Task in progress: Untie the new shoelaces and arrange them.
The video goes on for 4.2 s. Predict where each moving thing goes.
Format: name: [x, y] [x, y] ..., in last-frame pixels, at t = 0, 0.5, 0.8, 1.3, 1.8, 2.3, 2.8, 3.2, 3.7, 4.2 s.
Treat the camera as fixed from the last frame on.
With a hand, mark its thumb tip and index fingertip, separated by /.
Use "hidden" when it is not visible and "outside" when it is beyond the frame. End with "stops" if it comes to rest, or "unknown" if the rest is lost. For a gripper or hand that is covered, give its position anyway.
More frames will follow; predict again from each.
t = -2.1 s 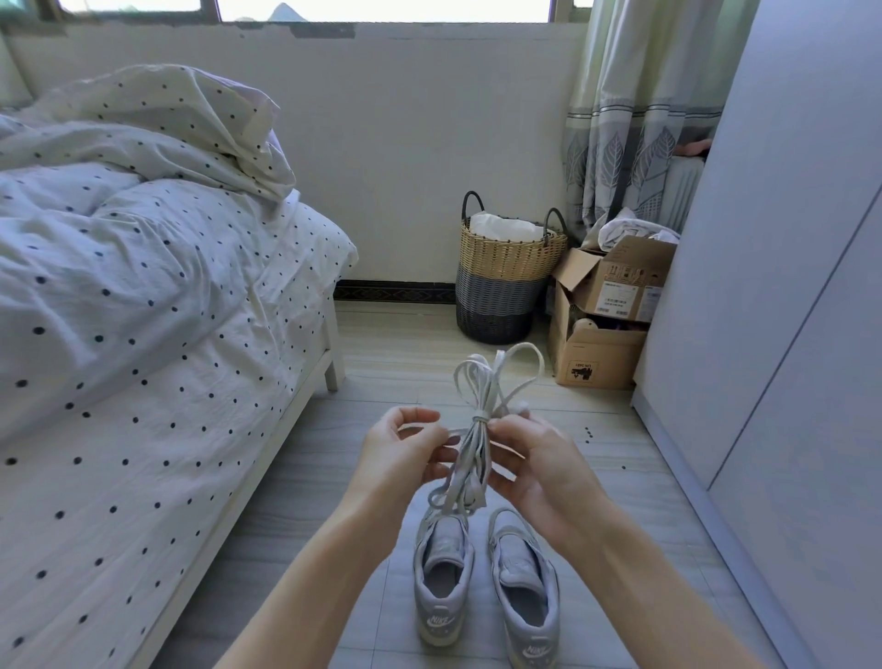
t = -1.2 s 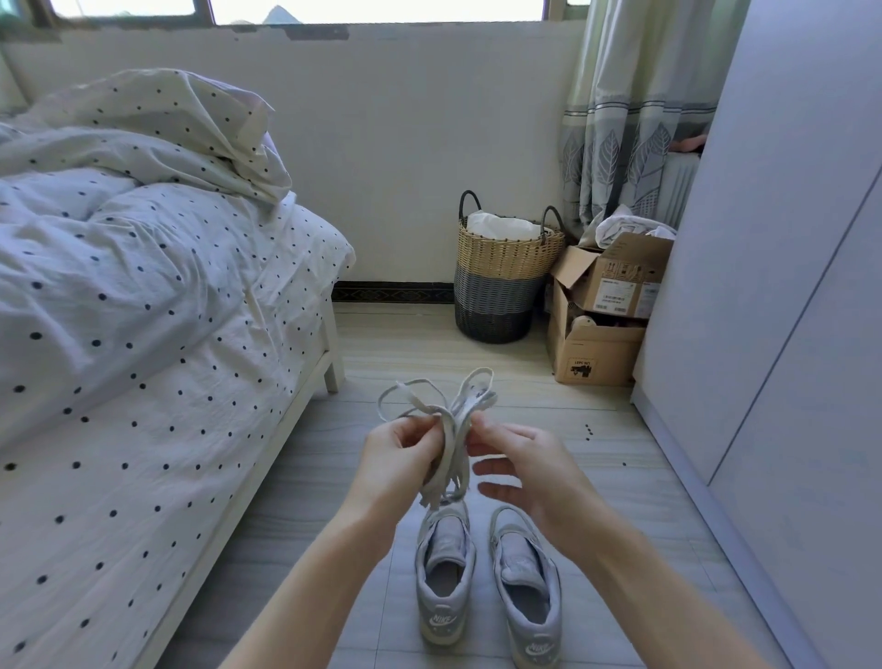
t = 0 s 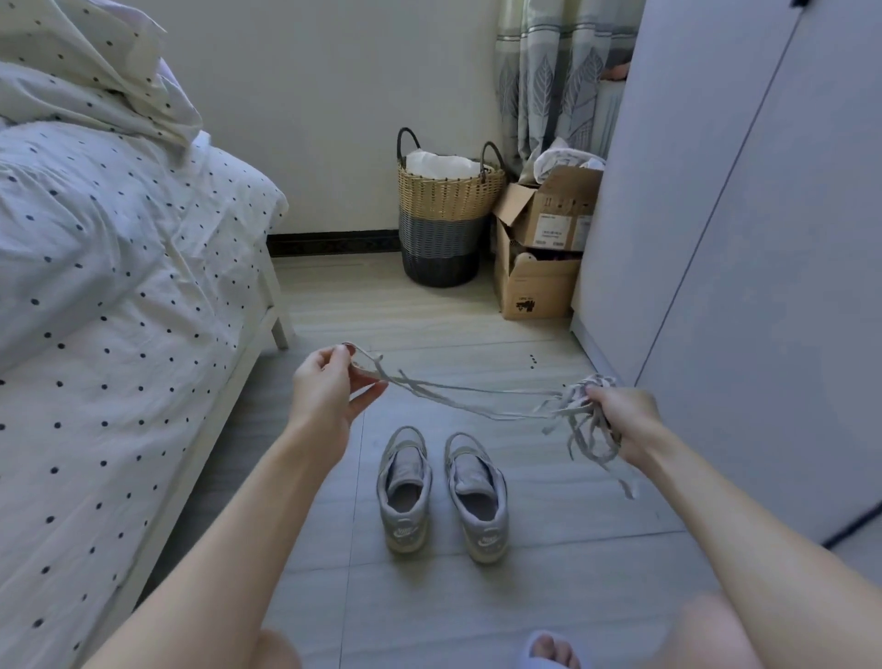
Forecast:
white flat shoelace: [462, 400] [498, 421] [496, 397] [455, 391] [457, 402] [446, 396] [451, 355] [442, 414] [351, 509] [464, 358]
white flat shoelace: [590, 421] [615, 451] [567, 554] stops
left hand: [340, 350]/[358, 352] [392, 342]/[409, 342] [473, 362]/[482, 356] [400, 321]/[415, 316] [383, 369]/[387, 367] [431, 389]/[442, 375] [356, 361]/[374, 366] [349, 369]/[357, 377] [383, 370]/[398, 346] [352, 381]/[361, 380]
right hand: [584, 392]/[588, 397] [639, 421]/[643, 427] [578, 431]/[584, 421] [466, 430]/[468, 449] [530, 394]/[522, 398] [438, 417]/[430, 424] [530, 346]/[530, 363] [557, 403]/[541, 408] [397, 389]/[377, 411] [475, 363]/[471, 375]

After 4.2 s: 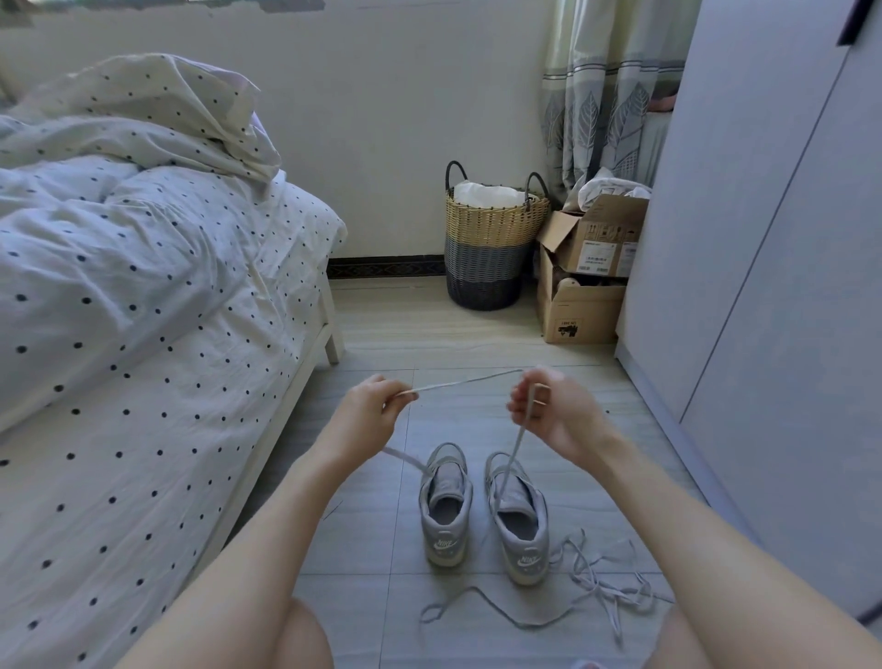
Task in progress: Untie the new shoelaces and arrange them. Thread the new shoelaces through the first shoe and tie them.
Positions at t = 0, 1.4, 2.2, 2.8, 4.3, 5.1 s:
white flat shoelace: [510, 372] [505, 390] [466, 582] [483, 646] [470, 546] [467, 547]
white and grey sneaker: [445, 505] [445, 505] [446, 483] [442, 587] [443, 617] [442, 618]
left hand: [407, 389]/[414, 389] [415, 363]/[418, 374] [419, 487]/[423, 496] [417, 607]/[412, 612] [405, 566]/[393, 572] [410, 568]/[397, 570]
right hand: [520, 378]/[517, 388] [545, 375]/[523, 356] [461, 485]/[476, 484] [466, 611]/[476, 611] [430, 577]/[419, 578] [428, 580]/[416, 582]

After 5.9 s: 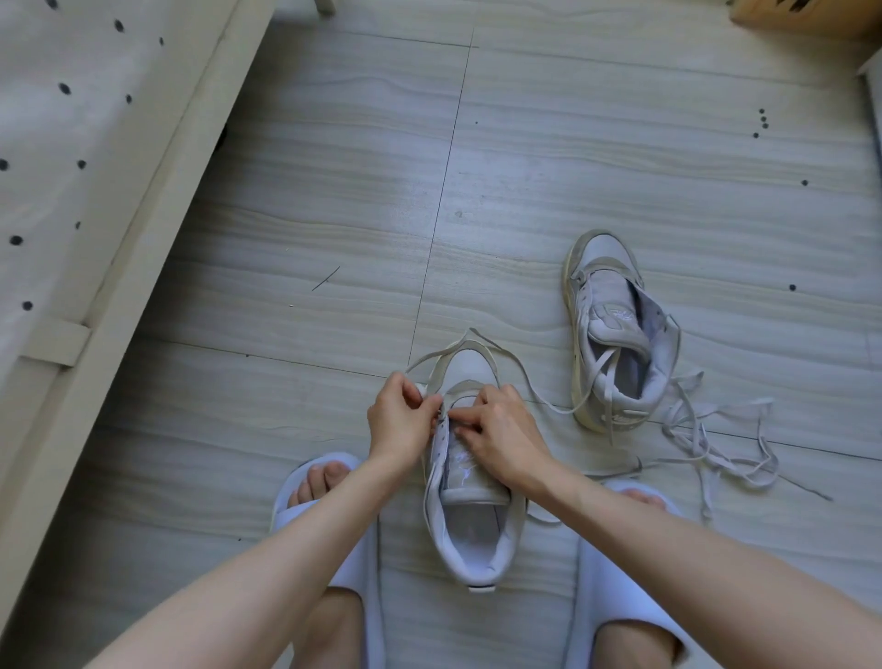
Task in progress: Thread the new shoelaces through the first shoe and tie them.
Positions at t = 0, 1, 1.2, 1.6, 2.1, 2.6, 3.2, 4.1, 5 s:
white flat shoelace: [524, 377] [523, 379] [525, 383] [525, 381] [524, 382] [512, 365] [517, 382] [540, 429] [466, 405]
left hand: [434, 395]/[414, 400] [436, 400]/[433, 415] [446, 425]/[447, 419] [436, 403]/[434, 413] [449, 438]/[446, 407] [428, 431]/[444, 411] [430, 425]/[432, 404] [433, 415]/[434, 406] [440, 353]/[452, 357]
right hand: [454, 417]/[437, 413] [454, 409]/[440, 402] [452, 408]/[441, 401] [456, 409]/[440, 401] [457, 410]/[446, 406] [484, 409]/[481, 421] [529, 394]/[536, 397] [632, 466]/[653, 493] [486, 395]/[471, 377]

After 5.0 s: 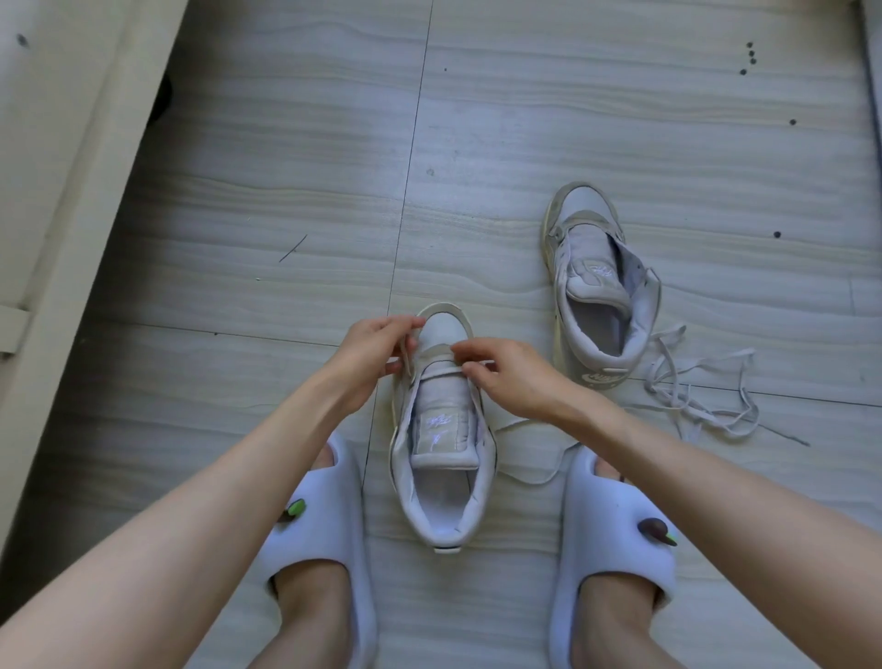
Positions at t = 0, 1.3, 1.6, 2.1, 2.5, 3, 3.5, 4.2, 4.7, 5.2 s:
white flat shoelace: [444, 372] [487, 390] [484, 347] [414, 343] [481, 351] [413, 331] [412, 336] [475, 361] [458, 322] [423, 332]
white and grey sneaker: [442, 428] [423, 466] stops
left hand: [415, 320]/[427, 324] [383, 328]/[388, 308] [468, 347]/[473, 344] [288, 343]/[291, 340] [481, 364]/[491, 339] [291, 304]/[318, 301] [300, 314]/[317, 308] [474, 373]/[474, 339] [400, 293]/[412, 288] [475, 407]/[468, 418]
right hand: [463, 361]/[448, 344] [498, 345]/[491, 369] [495, 339]/[501, 369] [517, 341]/[512, 368] [495, 346]/[488, 369] [513, 359]/[503, 379] [532, 353]/[522, 378] [512, 346]/[516, 377] [515, 360]/[506, 384] [494, 352]/[497, 374]

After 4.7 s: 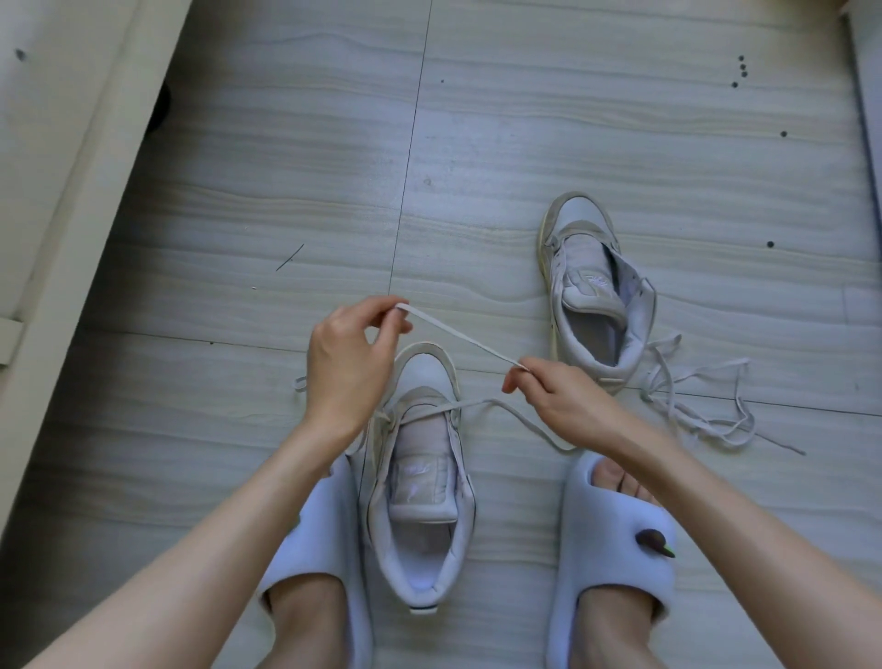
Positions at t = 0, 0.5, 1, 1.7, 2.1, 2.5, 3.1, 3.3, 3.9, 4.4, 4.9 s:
white flat shoelace: [455, 332] [420, 342] [419, 343] [414, 343] [414, 344] [445, 444] [406, 394] [408, 397] [413, 354] [365, 354] [264, 412]
white and grey sneaker: [420, 477] [420, 479] [422, 480] [422, 480] [422, 481] [420, 476] [410, 461] [411, 460] [405, 467] [392, 472] [392, 472]
left hand: [397, 303]/[408, 299] [471, 417]/[464, 428] [431, 420]/[438, 418] [451, 420]/[444, 410] [444, 412]/[439, 413] [419, 400]/[423, 403] [382, 385]/[377, 397] [386, 391]/[384, 399] [355, 378]/[354, 388] [252, 259]/[243, 279] unknown
right hand: [512, 370]/[503, 394] [491, 362]/[493, 384] [480, 424]/[475, 422] [464, 415]/[461, 423] [456, 414]/[461, 422] [468, 447]/[471, 439] [439, 348]/[440, 373] [408, 368]/[417, 381] [407, 273]/[392, 275] [394, 256]/[382, 275] [379, 224]/[364, 240]

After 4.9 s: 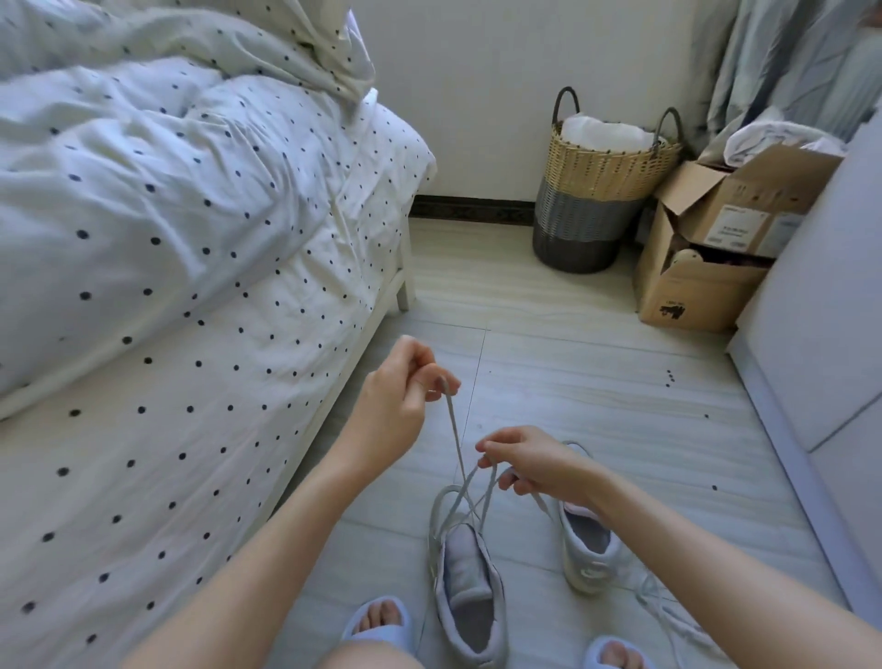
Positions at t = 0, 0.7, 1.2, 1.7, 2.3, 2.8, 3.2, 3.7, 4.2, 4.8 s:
white flat shoelace: [466, 483] [472, 486] [495, 361] [506, 203] [473, 332] [470, 342] [461, 349] [468, 369] [479, 397] [486, 380]
left hand: [428, 361]/[432, 373] [438, 366]/[445, 376] [458, 17]/[472, 23] outside [439, 125]/[454, 129] [465, 140]/[469, 145] [482, 143]/[473, 148] [471, 180]/[483, 163] [473, 215]/[486, 203] [502, 158]/[511, 137]
right hand: [483, 447]/[475, 451] [511, 383]/[494, 366] outside outside [499, 98]/[494, 87] [499, 145]/[491, 131] [505, 135]/[493, 133] [460, 251]/[436, 267] [477, 298]/[451, 320] [474, 354]/[452, 353]

